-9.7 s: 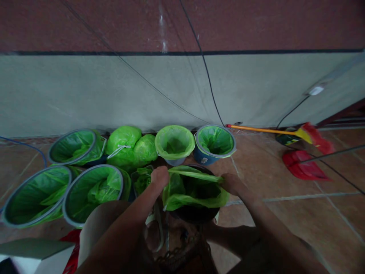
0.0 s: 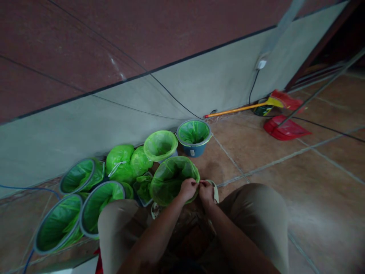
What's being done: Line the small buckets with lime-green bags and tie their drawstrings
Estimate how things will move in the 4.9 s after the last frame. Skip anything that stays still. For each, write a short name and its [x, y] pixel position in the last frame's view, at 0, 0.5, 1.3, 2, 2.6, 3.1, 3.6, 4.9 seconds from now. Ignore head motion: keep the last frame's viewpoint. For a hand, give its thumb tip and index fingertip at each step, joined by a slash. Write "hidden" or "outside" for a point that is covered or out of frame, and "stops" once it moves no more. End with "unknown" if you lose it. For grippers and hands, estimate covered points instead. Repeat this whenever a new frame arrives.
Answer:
left hand: [198, 183]/[199, 186] [190, 189]/[192, 189] [193, 198]/[194, 196] [174, 208]/[175, 203] [193, 182]/[194, 176] [199, 179]/[196, 177] [189, 181]/[190, 178] [183, 215]/[183, 208]

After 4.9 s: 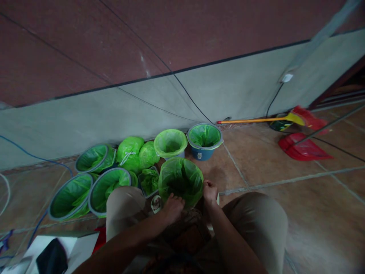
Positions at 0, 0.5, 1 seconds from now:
left hand: [183, 213]/[183, 206] [198, 193]/[200, 192] [183, 184]/[186, 184]
right hand: [204, 180]/[202, 181] [203, 184]/[202, 182] [202, 176]/[206, 175]

